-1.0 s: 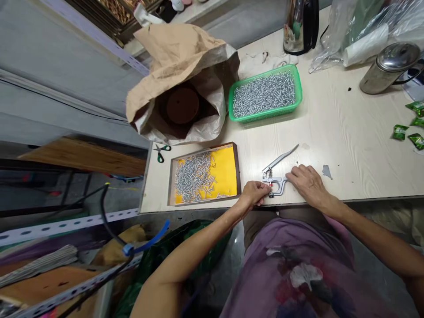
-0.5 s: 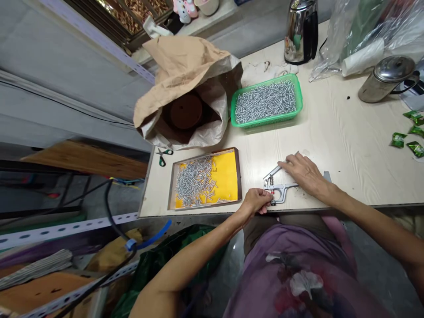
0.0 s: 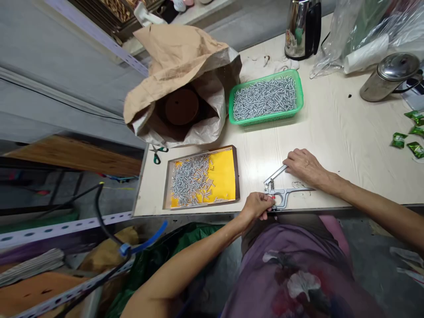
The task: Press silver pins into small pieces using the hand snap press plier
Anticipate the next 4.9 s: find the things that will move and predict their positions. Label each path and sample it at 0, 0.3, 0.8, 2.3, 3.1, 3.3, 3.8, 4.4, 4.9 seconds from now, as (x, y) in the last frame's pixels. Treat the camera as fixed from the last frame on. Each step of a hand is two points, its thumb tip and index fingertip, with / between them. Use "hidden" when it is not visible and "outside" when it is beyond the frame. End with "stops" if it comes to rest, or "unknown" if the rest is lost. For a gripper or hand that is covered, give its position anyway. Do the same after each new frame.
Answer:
silver snap press plier: (280, 190) (280, 190) (280, 189) (278, 178) (273, 176) (271, 186) (271, 186) (275, 184) (276, 182)
left hand: (274, 202)/(272, 206) (274, 201)/(273, 205) (273, 199)/(271, 206) (300, 196)/(301, 179) (311, 203)/(313, 189) (260, 181)/(263, 180) (212, 161)/(213, 166) (224, 164)/(228, 166) (264, 192)/(267, 194)
right hand: (285, 168)/(286, 165) (292, 195)/(284, 162) (294, 189)/(291, 171) (293, 164)/(288, 159) (251, 186)/(254, 192) (243, 134)/(243, 133) (261, 132)/(258, 130) (286, 184)/(284, 183) (297, 185)/(289, 188)

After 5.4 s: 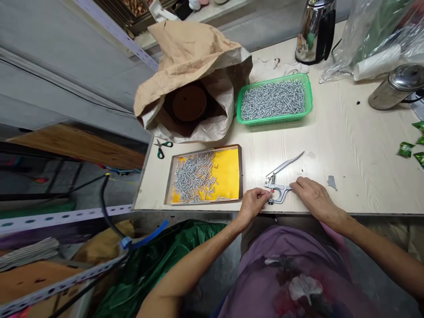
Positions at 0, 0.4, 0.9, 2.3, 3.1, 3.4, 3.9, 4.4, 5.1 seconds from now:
silver snap press plier: (280, 185) (281, 185) (280, 185) (295, 187) (277, 185) (279, 183) (273, 193) (274, 189) (279, 188)
small silver pin: hidden hidden hidden hidden hidden hidden hidden (244, 185) (269, 198)
left hand: (271, 193)/(269, 196) (271, 195)/(270, 201) (271, 195)/(270, 201) (295, 190)/(291, 189) (312, 215)/(310, 192) (294, 235)/(299, 227) (215, 183)/(218, 185) (242, 186)/(244, 187) (271, 197)/(267, 203)
right hand: (301, 188)/(294, 192) (299, 189)/(293, 193) (295, 191)/(285, 162) (303, 186)/(301, 192) (289, 163)/(289, 165) (271, 196)/(274, 202) (270, 120)/(267, 114) (287, 176)/(280, 171) (301, 194)/(294, 195)

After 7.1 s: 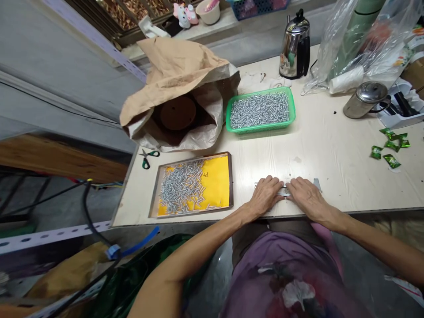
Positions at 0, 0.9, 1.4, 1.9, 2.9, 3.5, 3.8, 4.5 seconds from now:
silver snap press plier: (282, 190) (267, 190) (270, 185) (269, 184) (268, 193) (265, 196) stops
left hand: (284, 195)/(282, 188) (301, 210)/(298, 193) (305, 213)/(299, 191) (309, 219)/(300, 200) (253, 208)/(256, 206) (196, 157)/(201, 159) (194, 168)/(198, 171) unknown
right hand: (289, 191)/(288, 190) (284, 165)/(282, 167) (261, 204)/(258, 204) (261, 192)/(258, 202) (282, 196)/(282, 199) (282, 198)/(280, 195) stops

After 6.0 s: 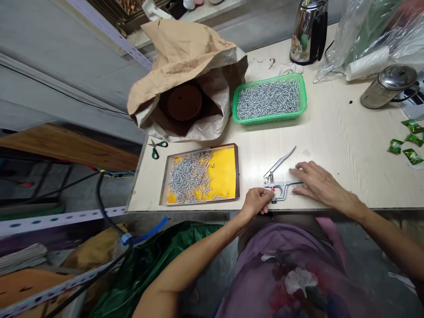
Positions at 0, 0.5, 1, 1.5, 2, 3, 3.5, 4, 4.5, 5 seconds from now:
silver snap press plier: (280, 181) (279, 181) (288, 177) (295, 178) (277, 182) (270, 188) (273, 182) (278, 183) stops
left hand: (273, 193)/(273, 198) (275, 191)/(273, 197) (289, 188)/(286, 173) (293, 182)/(293, 179) (305, 199)/(307, 185) (206, 163)/(209, 167) (217, 167)/(221, 170) (269, 193)/(266, 199) stops
right hand: (293, 186)/(289, 173) (293, 184)/(283, 159) (295, 183)/(292, 170) (297, 177)/(298, 179) (299, 164)/(298, 163) (257, 118)/(260, 121) (285, 179)/(281, 179) (297, 187)/(295, 193) (295, 189)/(294, 191) (291, 188)/(286, 165)

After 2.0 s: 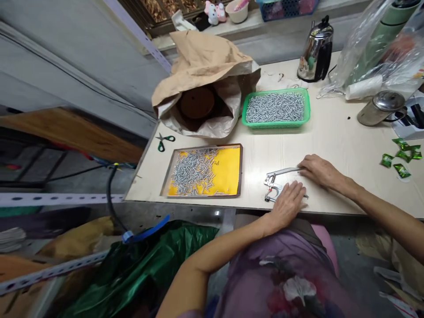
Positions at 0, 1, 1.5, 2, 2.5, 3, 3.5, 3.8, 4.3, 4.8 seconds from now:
silver snap press plier: (278, 183) (271, 187) (275, 182) (278, 184) (279, 184) (277, 185) (288, 183) (292, 185) (285, 181) (272, 193)
left hand: (303, 202)/(305, 189) (210, 160)/(213, 164) (222, 165)/(225, 167) (269, 193)/(265, 199) (271, 196)/(265, 198) (269, 195)/(265, 199) (289, 193)/(294, 174) (293, 194)/(292, 183) (293, 195)/(293, 183) (303, 228)/(305, 210)
right hand: (299, 168)/(298, 168) (266, 122)/(268, 125) (285, 181)/(282, 181) (296, 190)/(293, 195) (294, 191)/(292, 193) (290, 191)/(287, 169) (293, 193)/(292, 176) (297, 191)/(297, 184) (296, 187)/(294, 177) (273, 183)/(272, 185)

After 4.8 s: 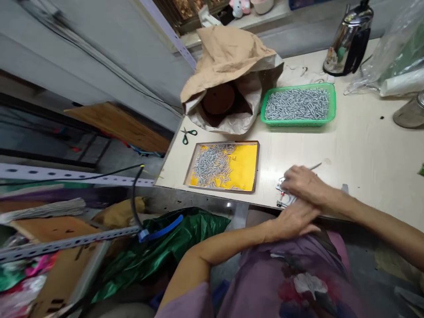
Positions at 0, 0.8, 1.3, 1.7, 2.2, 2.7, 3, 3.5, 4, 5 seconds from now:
silver snap press plier: (288, 193) (290, 190) (293, 191) (292, 190) (292, 190) (292, 191) (291, 190) (302, 191) (305, 195) (292, 188)
left hand: (319, 233)/(322, 215) (228, 171)/(232, 175) (279, 190)/(278, 192) (282, 196)/(280, 199) (282, 198)/(277, 204) (280, 199)/(280, 203) (280, 199)/(279, 203) (300, 199)/(306, 184) (302, 198)/(304, 194) (295, 225)/(301, 217)
right hand: (289, 184)/(288, 186) (304, 105)/(299, 100) (313, 200)/(309, 198) (315, 200)/(310, 202) (316, 199)/(312, 204) (306, 200)/(303, 175) (305, 196)/(300, 172) (308, 196)/(301, 176) (314, 199)/(309, 200) (281, 198)/(283, 202)

